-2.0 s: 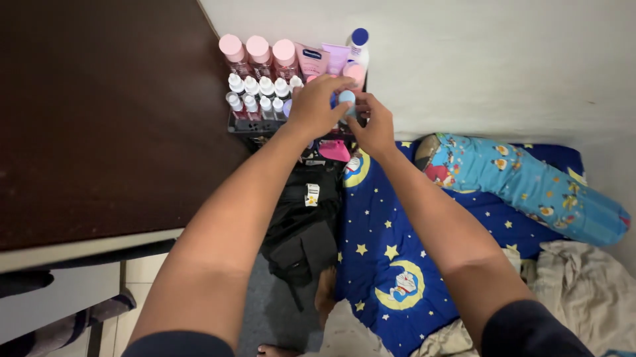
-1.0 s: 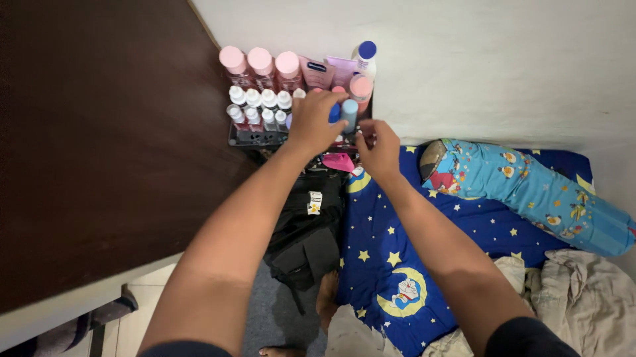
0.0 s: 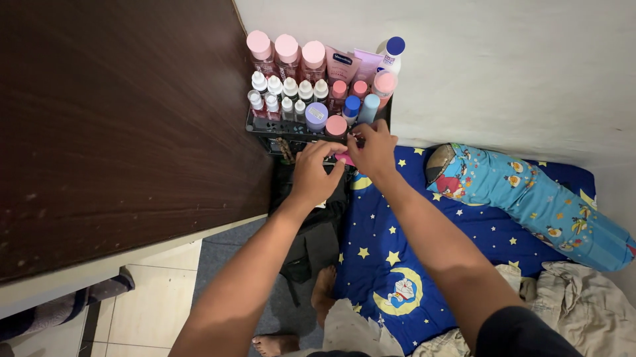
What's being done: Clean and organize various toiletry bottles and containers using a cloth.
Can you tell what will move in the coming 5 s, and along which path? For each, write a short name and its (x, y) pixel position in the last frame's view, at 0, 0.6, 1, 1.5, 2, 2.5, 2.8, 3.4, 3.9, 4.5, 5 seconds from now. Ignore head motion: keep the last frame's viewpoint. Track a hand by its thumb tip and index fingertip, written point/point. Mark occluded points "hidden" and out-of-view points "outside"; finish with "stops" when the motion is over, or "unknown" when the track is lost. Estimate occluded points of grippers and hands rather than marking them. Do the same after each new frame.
left hand: (343, 162)/(344, 150) (351, 136)/(352, 131) (353, 135)/(353, 132) (335, 159)/(331, 150) (326, 169)/(324, 159) (254, 262)/(257, 255) outside outside outside unknown
right hand: (350, 138)/(353, 134) (355, 152)/(360, 143) (360, 136)/(362, 124) (347, 141)/(354, 138) (352, 141)/(355, 140) (281, 239)/(276, 242) outside outside outside outside outside

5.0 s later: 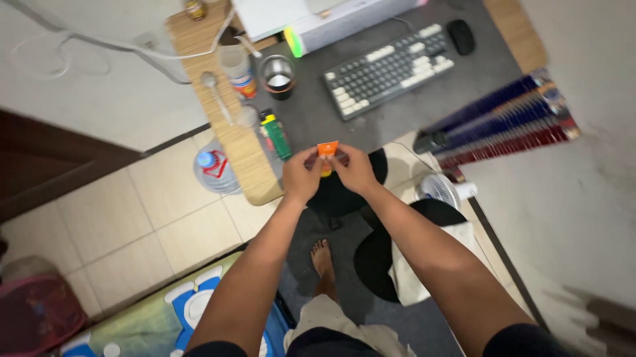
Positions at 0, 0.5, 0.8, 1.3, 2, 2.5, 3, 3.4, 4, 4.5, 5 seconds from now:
orange sunscreen tube: (327, 157) (527, 255) outside outside outside outside outside outside outside hidden hidden
left hand: (322, 156)/(318, 149) (510, 269)/(515, 258) outside outside outside outside outside outside outside outside outside
right hand: (329, 157)/(329, 148) (536, 258)/(525, 246) outside outside outside outside outside outside outside outside outside

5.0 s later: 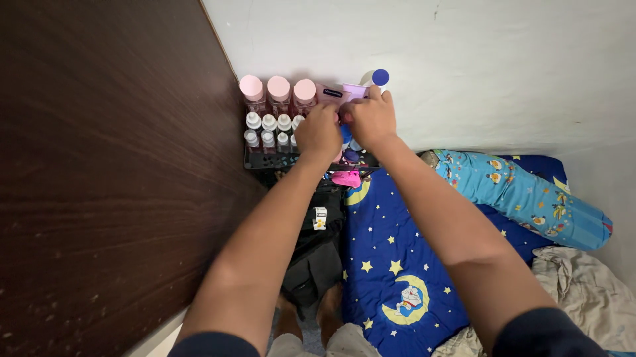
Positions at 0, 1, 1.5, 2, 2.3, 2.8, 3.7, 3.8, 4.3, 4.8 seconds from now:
small pink Glad2Glow bottle: (347, 116) (354, 120) (397, 195) (421, 166) (379, 203) (325, 316) outside outside outside outside
left hand: (333, 119)/(336, 111) (337, 134)/(336, 115) (370, 131)/(371, 110) (352, 134)/(358, 121) (331, 164)/(330, 145) (298, 262)/(281, 243) outside outside outside outside
right hand: (352, 117)/(345, 117) (356, 116)/(350, 108) (385, 99)/(378, 76) (382, 134)/(373, 119) (358, 148)/(346, 137) (306, 228)/(287, 227) outside outside outside outside

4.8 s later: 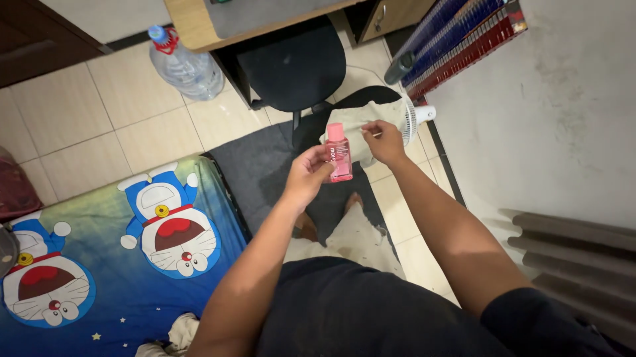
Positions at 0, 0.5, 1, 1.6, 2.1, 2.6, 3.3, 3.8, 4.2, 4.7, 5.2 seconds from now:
small pink Glad2Glow bottle: (338, 155) (343, 146) (347, 128) (332, 70) (323, 64) (340, 75) (359, 83) (364, 80) (359, 66) (359, 73) (378, 81)
white cloth: (366, 127) (352, 136) (369, 136) (349, 106) (338, 123) (360, 138) (366, 141) (365, 134) (369, 108) (362, 111) (391, 115)
left hand: (334, 165)/(334, 150) (341, 153)/(339, 142) (344, 133)/(342, 126) (304, 73)/(324, 46) (289, 51)/(323, 36) (301, 62)/(340, 47) (343, 63)/(376, 37) (333, 62)/(387, 39) (330, 53)/(383, 30) (332, 60)/(378, 38) (342, 53)/(390, 37)
right hand: (365, 132)/(365, 128) (373, 121)/(376, 98) (384, 121)/(384, 119) (362, 153)/(356, 134) (357, 156)/(352, 138) (383, 156)/(376, 123) (404, 140)/(396, 108) (391, 169)/(387, 157) (395, 158)/(389, 152) (393, 158)/(386, 147) (443, 104)/(438, 84)

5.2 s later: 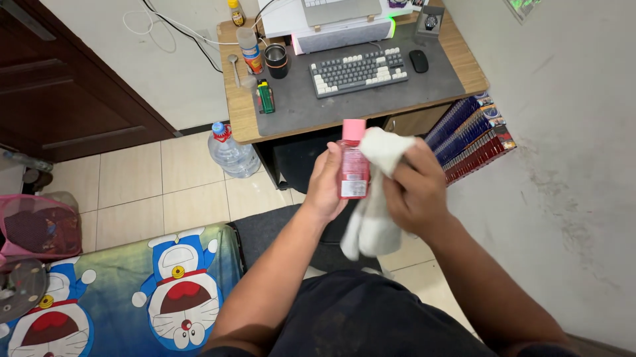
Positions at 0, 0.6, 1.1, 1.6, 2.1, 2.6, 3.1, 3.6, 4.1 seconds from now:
small pink Glad2Glow bottle: (354, 162) (339, 155) (340, 154) (339, 160) (346, 168) (355, 172) (382, 182) (406, 176) (418, 173)
white cloth: (378, 190) (382, 205) (359, 220) (347, 191) (356, 205) (372, 201) (402, 203) (432, 195) (466, 165)
left hand: (329, 144)/(363, 138) (320, 137)/(350, 133) (324, 140)/(354, 141) (326, 150)/(354, 150) (331, 154)/(356, 152) (336, 156)/(367, 161) (365, 160)/(395, 154) (402, 174)/(416, 147) (434, 185)/(418, 169)
right hand: (385, 174)/(377, 162) (398, 167)/(384, 147) (363, 210)/(348, 196) (354, 209)/(345, 197) (363, 222)/(353, 211) (380, 218)/(373, 208) (404, 202)/(396, 189) (435, 188)/(428, 178) (484, 144)/(465, 123)

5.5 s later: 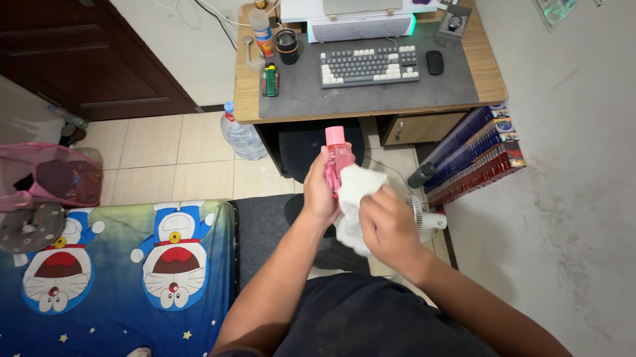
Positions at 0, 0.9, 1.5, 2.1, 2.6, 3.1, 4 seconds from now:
small pink Glad2Glow bottle: (338, 159) (331, 148) (335, 157) (317, 156) (286, 149) (259, 150) (239, 135)
white cloth: (356, 200) (358, 216) (368, 193) (349, 186) (296, 184) (263, 179) (236, 194)
left hand: (322, 149)/(347, 146) (306, 142)/(329, 133) (311, 148)/(330, 143) (298, 148)/(321, 145) (274, 144)/(297, 138) (249, 136)/(260, 127) (219, 120)/(248, 112)
right hand: (361, 209)/(360, 206) (375, 194)/(370, 180) (379, 188)/(374, 184) (355, 185)/(347, 179) (310, 176)/(296, 164) (275, 163)/(257, 145) (253, 174)/(238, 151)

